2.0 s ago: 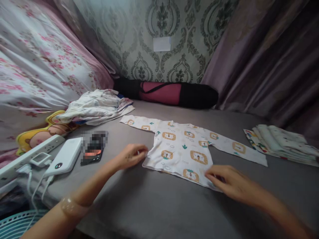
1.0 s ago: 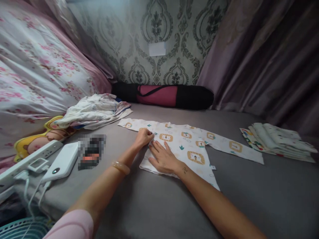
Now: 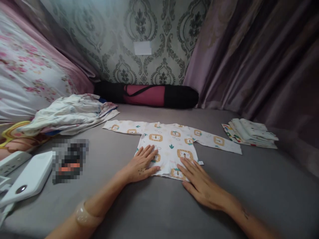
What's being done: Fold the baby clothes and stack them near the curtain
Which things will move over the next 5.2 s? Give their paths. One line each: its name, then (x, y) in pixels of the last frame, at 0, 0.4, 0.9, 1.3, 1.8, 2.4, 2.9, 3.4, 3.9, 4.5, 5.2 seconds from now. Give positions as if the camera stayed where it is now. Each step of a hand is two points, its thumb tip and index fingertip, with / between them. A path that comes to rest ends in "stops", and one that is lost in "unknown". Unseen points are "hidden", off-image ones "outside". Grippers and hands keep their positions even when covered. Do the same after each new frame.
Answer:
left hand: (158, 168)/(159, 151) (157, 172)/(162, 163) (158, 182)/(163, 161) (155, 167)/(158, 154) (154, 168)/(154, 156) (153, 168)/(153, 155) (150, 163)/(151, 153) (150, 162)/(148, 151) (152, 166)/(154, 156) (153, 165)/(159, 157) (157, 179)/(166, 167)
right hand: (185, 185)/(178, 166) (179, 149)/(174, 146) (169, 130)/(174, 125) (149, 129)/(152, 122) (162, 124)/(167, 119) (183, 123)/(186, 123) (197, 131)/(201, 130) (220, 138)/(225, 137) (162, 152)/(159, 141) (169, 173)/(160, 169) (178, 183)/(170, 166)

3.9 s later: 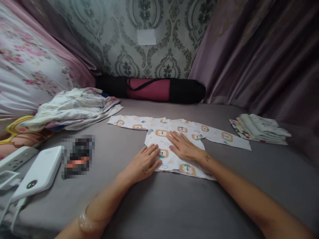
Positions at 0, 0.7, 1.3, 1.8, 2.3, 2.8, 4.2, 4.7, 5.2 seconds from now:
left hand: (160, 161)/(162, 151) (163, 161)/(167, 153) (167, 175)/(176, 163) (164, 177)/(174, 170) (175, 154)/(177, 152) (193, 131)/(195, 129) (200, 138)/(198, 126) (191, 131)/(191, 124) (163, 112)/(166, 121)
right hand: (170, 147)/(166, 136) (181, 169)/(169, 165) (189, 179)/(179, 162) (208, 170)/(197, 168) (245, 137)/(242, 137) (241, 141)/(242, 144) (207, 98)/(208, 97) (202, 104)/(203, 103) (168, 120)/(169, 116)

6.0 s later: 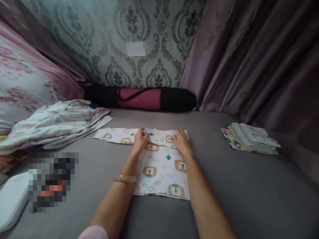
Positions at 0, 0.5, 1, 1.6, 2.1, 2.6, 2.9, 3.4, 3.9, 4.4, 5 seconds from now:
left hand: (148, 134)/(147, 130) (147, 134)/(146, 127) (155, 138)/(156, 132) (159, 140)/(154, 132) (156, 139)/(149, 132) (156, 137)/(148, 132) (133, 125)/(132, 125) (105, 135)/(95, 136) (102, 136)/(94, 136) (102, 128)/(99, 128) (103, 116)/(100, 108)
right hand: (176, 136)/(174, 129) (159, 139)/(162, 132) (158, 141)/(158, 133) (170, 137)/(176, 131) (176, 137)/(183, 132) (179, 137)/(188, 133) (180, 135)/(186, 133) (179, 140)/(185, 134) (151, 135)/(150, 133) (137, 135)/(139, 130) (135, 136)/(139, 130)

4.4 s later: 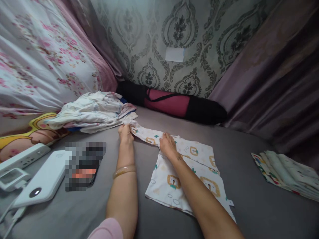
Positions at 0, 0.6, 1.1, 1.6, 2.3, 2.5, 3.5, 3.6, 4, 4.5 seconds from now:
left hand: (131, 124)/(128, 123) (140, 114)/(138, 106) (177, 119)/(176, 111) (200, 142)/(197, 134) (168, 144)/(173, 136) (168, 144)/(174, 137) (176, 140)/(179, 138) (176, 142)/(179, 138) (177, 145)/(174, 138) (178, 146)/(171, 137)
right hand: (162, 139)/(163, 135) (160, 140)/(163, 134) (193, 139)/(187, 140) (212, 144)/(198, 144) (203, 152)/(201, 146) (205, 150)/(204, 148) (196, 149)/(193, 143) (185, 147)/(185, 140) (180, 148)/(182, 140) (191, 150)/(198, 144)

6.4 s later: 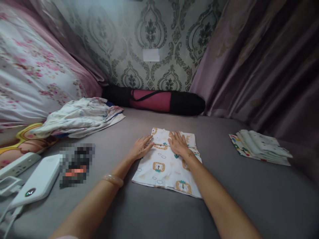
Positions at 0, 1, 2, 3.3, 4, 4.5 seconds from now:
white baby shirt with lion print: (171, 158) (171, 158) (171, 158) (173, 159) (175, 151) (174, 143)
left hand: (153, 144)/(153, 137) (146, 140)/(148, 133) (151, 147)/(151, 139) (136, 181)/(145, 180) (143, 148)/(145, 146) (148, 132)/(150, 130)
right hand: (170, 139)/(171, 132) (148, 135)/(151, 129) (198, 161)/(197, 149) (218, 201)/(203, 194) (216, 165)/(210, 160) (207, 143)/(202, 140)

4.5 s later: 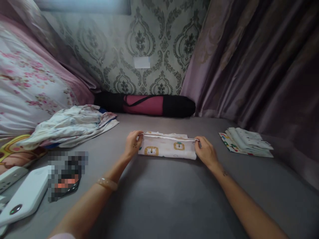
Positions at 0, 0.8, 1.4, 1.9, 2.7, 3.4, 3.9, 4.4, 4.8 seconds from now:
left hand: (141, 136)/(144, 134) (145, 133)/(147, 133) (147, 131)/(147, 132) (143, 135)/(141, 138) unknown
right hand: (198, 142)/(193, 139) (190, 137)/(188, 136) (189, 136)/(188, 136) (194, 140)/(191, 144) (190, 153)/(192, 157) (174, 139)/(177, 133) (174, 139)/(178, 133) (163, 140)/(167, 134) (151, 138)/(156, 132)

